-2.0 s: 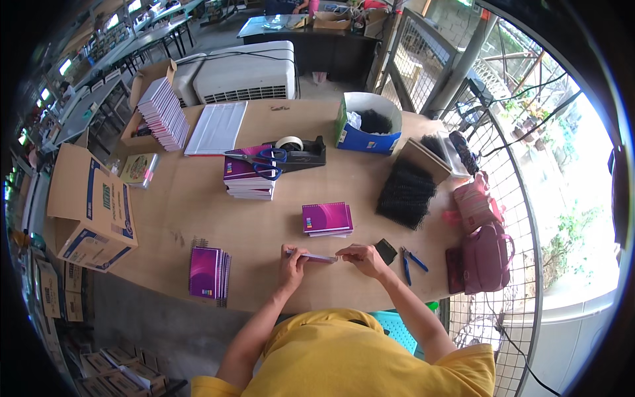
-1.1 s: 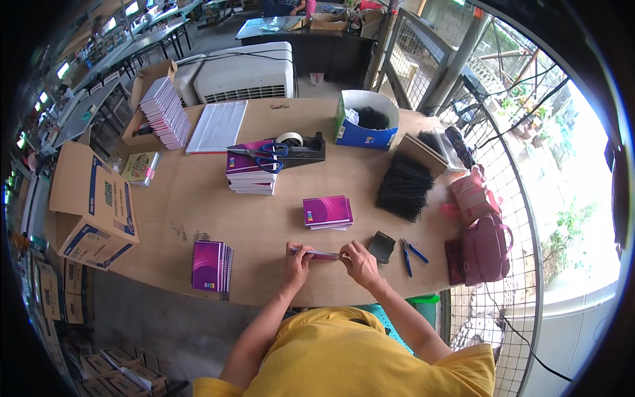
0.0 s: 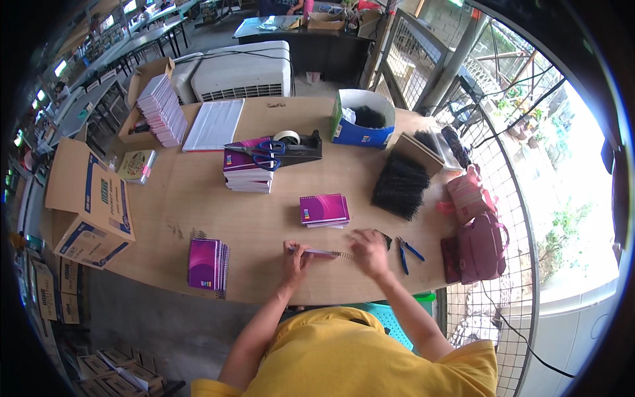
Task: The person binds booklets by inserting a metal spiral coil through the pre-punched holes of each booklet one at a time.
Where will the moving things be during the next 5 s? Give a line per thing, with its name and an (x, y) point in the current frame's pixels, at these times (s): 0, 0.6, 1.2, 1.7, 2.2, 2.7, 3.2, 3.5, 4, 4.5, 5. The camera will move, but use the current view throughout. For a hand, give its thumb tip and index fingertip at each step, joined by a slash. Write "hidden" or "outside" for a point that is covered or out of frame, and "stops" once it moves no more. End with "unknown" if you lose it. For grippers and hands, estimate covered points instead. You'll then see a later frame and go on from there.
purple booklet: (315, 253) (316, 259) (317, 254) (323, 254) (327, 255) (332, 258) (332, 263) (338, 262) (343, 269) (331, 271) (321, 275)
dark rubber pad: (383, 239) (351, 259) (347, 252) (336, 245) (333, 243) (336, 243) (353, 235) (360, 240) stops
blue-handled cutting pliers: (406, 251) (406, 251) (406, 251) (406, 251) (406, 251) (406, 251) (406, 251) (406, 251) (406, 251) (378, 242) (329, 239)
black spiral coil: (347, 255) (353, 271) (358, 264) (346, 261) (341, 257) (342, 256) (341, 256) (341, 252) (342, 251) (340, 262) (331, 264)
left hand: (314, 254)/(309, 247) (325, 263)/(311, 252) (325, 258)/(312, 248) (329, 258)/(310, 244) (332, 256)/(313, 240) (315, 250)/(312, 243) (319, 252)/(315, 244) (329, 250)/(324, 246) (333, 251)/(331, 248) (322, 254)/(325, 248) (311, 252)/(312, 250)
right hand: (351, 246)/(348, 237) (354, 261)/(349, 253) (347, 256)/(339, 250) (339, 251)/(334, 244) (335, 245)/(331, 238) (344, 241)/(334, 243) (345, 243)/(349, 226) (336, 252)/(339, 246) (349, 249)/(350, 242) (374, 250)/(381, 231) (339, 244)/(324, 234)

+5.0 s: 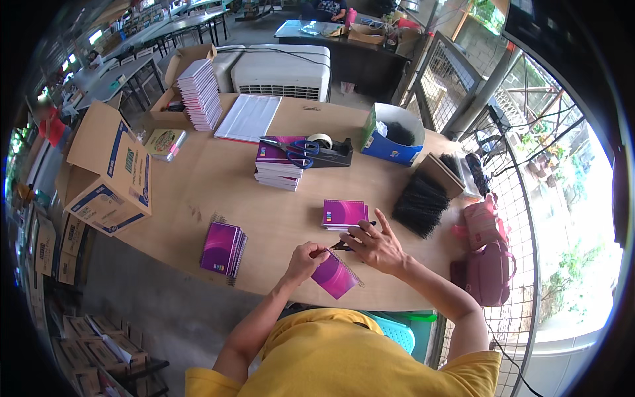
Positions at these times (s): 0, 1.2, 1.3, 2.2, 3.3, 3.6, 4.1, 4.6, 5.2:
purple booklet: (334, 276) (224, 251) (225, 252) (220, 246) stops
purple booklet: (344, 212) (344, 212) (344, 212) (345, 212) (344, 240) (343, 241) (336, 247) (336, 253) (337, 255)
dark rubber pad: (376, 248) (376, 248) (376, 248) (386, 251) (395, 253) stops
blue-handled cutting pliers: (349, 241) (417, 263) stops
black spiral coil: (345, 267) (237, 254) (237, 255) (234, 250) stops
black spiral coil: hidden hidden hidden hidden hidden (397, 216) (364, 250) (361, 258) (359, 259)
left hand: (327, 253)/(328, 251) (236, 226)/(237, 225) (236, 226)/(237, 224) (328, 211)/(325, 202) (332, 241)/(331, 236) (330, 241)/(330, 235) (322, 246)/(324, 242) (323, 251)/(323, 246) (324, 252)/(324, 247)
right hand: (356, 249)/(344, 236) (415, 268)/(425, 257) (415, 268)/(425, 257) (377, 248)/(393, 225) (411, 207)/(413, 200) (396, 221)/(393, 213) (363, 251)/(360, 245) (355, 262)/(358, 254) (351, 260)/(354, 253)

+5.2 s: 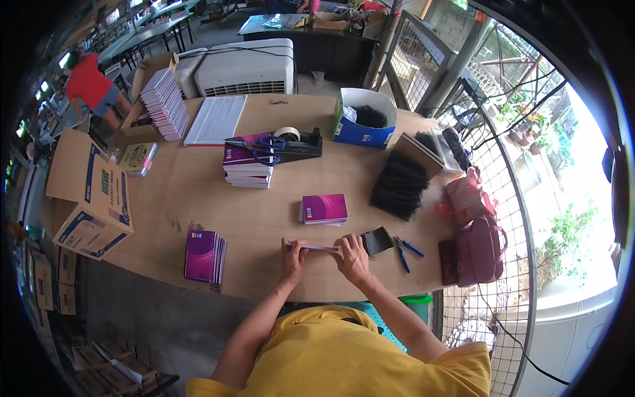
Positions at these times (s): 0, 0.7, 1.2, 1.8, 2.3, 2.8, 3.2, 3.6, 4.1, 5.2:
purple booklet: (317, 249) (317, 250) (314, 250) (313, 251) (315, 252) (318, 254) (319, 254) (323, 260) (335, 262) (323, 267)
dark rubber pad: (376, 241) (376, 241) (374, 243) (359, 235) (335, 245) (334, 239) (326, 245) (328, 246) (338, 241) (360, 242)
black spiral coil: (340, 250) (339, 251) (354, 260) (352, 258) (340, 256) (332, 256) (323, 255) (330, 261) (341, 260) (332, 259)
left hand: (305, 248)/(304, 242) (306, 248)/(306, 242) (323, 255)/(305, 244) (323, 255)/(304, 244) (325, 255)/(308, 244) (330, 258)/(311, 245) (305, 251)/(302, 246) (306, 249)/(305, 243) (319, 253)/(313, 236) (317, 252)/(313, 247)
right hand: (333, 252)/(334, 245) (331, 255)/(331, 243) (389, 246)/(363, 243) (357, 242)/(350, 227) (341, 240)/(332, 244) (333, 244)/(329, 238) (328, 247)/(326, 243) (333, 239)/(325, 239) (336, 247)/(337, 239) (393, 254)/(404, 244)

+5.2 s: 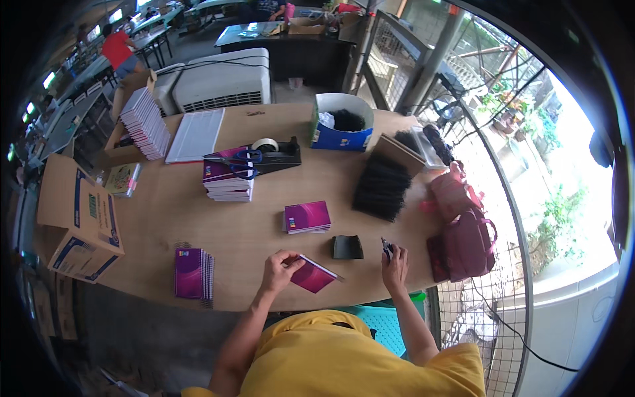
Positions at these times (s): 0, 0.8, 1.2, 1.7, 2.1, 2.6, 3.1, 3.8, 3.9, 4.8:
purple booklet: (312, 275) (302, 280) (275, 267) (189, 273) stops
purple booklet: (307, 215) (307, 215) (307, 215) (307, 215) (307, 215) (307, 215) (307, 215) (303, 217) (299, 217) (308, 240)
dark rubber pad: (346, 247) (346, 247) (346, 247) (346, 247) (346, 247) (346, 247) (346, 247) (376, 240) (374, 239) (379, 242)
blue-handled cutting pliers: (388, 250) (292, 258) (327, 251) (379, 255) (378, 253) (389, 295) (408, 275) (402, 242) stops
black spiral coil: (320, 266) (313, 269) (272, 251) (205, 273) (200, 274) stops
left hand: (304, 261)/(300, 257) (293, 259)/(292, 256) (253, 261)/(246, 252) (179, 287)/(169, 282) (250, 266)/(242, 252) (377, 259)/(384, 239) (326, 322)/(336, 312) (290, 212)/(278, 204) (289, 213)/(278, 205) (297, 242)/(298, 239)
right hand: (382, 256)/(392, 245) (316, 258)/(307, 244) (333, 253)/(333, 241) (379, 257)/(385, 249) (375, 262)/(383, 249) (379, 305)/(393, 290) (399, 281)/(409, 274) (365, 247)/(368, 226) (365, 244)/(371, 222) (346, 224)/(347, 220)

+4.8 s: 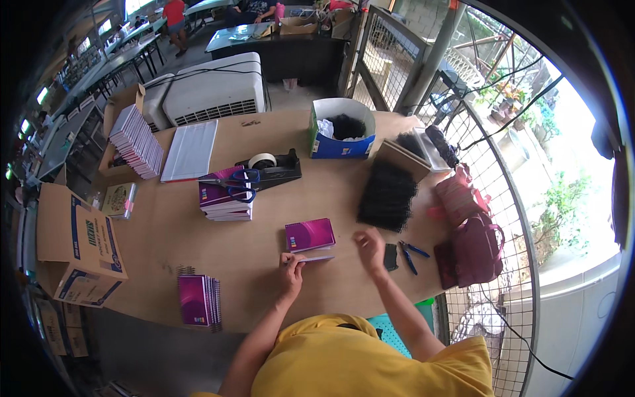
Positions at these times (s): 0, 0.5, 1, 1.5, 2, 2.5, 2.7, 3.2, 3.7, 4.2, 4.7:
purple booklet: (313, 258) (314, 256) (312, 263) (312, 267) (311, 267) (312, 268) (312, 269) (311, 275) (314, 280) stops
dark rubber pad: (390, 257) (390, 257) (390, 257) (390, 257) (390, 257) (390, 257) (390, 257) (390, 257) (390, 257) (351, 270) (329, 273)
black spiral coil: hidden (382, 211) (347, 248) (343, 259) (342, 260) (335, 264) (336, 267) (350, 271) (348, 278) (353, 284) (346, 283)
left hand: (301, 260)/(302, 257) (300, 260)/(303, 257) (299, 260)/(301, 257) (298, 263)/(300, 260) (297, 263)/(299, 260) (298, 266)/(300, 262) (298, 268)/(300, 264) (299, 274)/(302, 270) (305, 279)/(302, 275) (311, 281)/(301, 275) (315, 280)/(303, 273)
right hand: (350, 239)/(351, 234) (379, 211)/(377, 204) (341, 255)/(335, 249) (337, 263)/(333, 259) (337, 263)/(331, 259) (331, 267)/(330, 258) (328, 269)/(328, 259) (328, 276)/(328, 270) (351, 272)/(347, 255) (353, 274)/(347, 270) (335, 271)/(328, 270)

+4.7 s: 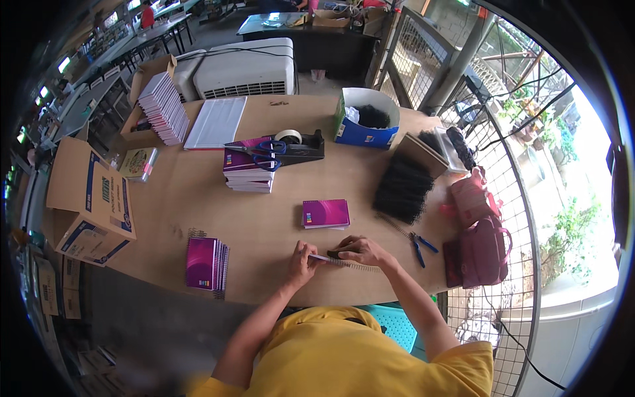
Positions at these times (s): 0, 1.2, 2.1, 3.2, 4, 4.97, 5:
purple booklet: (325, 260) (334, 260) (335, 259) (313, 266) (209, 268) (201, 264) (201, 264)
purple booklet: (325, 212) (325, 212) (325, 212) (325, 212) (325, 212) (318, 237) (316, 240)
blue-handled cutting pliers: (420, 246) (420, 246) (419, 245) (321, 246) (396, 257) stops
black spiral coil: (355, 265) (341, 255) (343, 248) (320, 256) (221, 267) (216, 266) (216, 266)
left hand: (325, 260)/(314, 251) (316, 248)/(314, 238) (322, 249)/(314, 223) (292, 251)/(292, 241) (216, 240)/(218, 233) (304, 243)/(306, 232) (304, 243)/(305, 233)
right hand: (346, 250)/(339, 251) (343, 246)/(336, 246) (410, 254)/(420, 240) (325, 255)/(321, 243) (395, 262)/(402, 247) (327, 241)/(326, 235) (325, 242)/(325, 236)

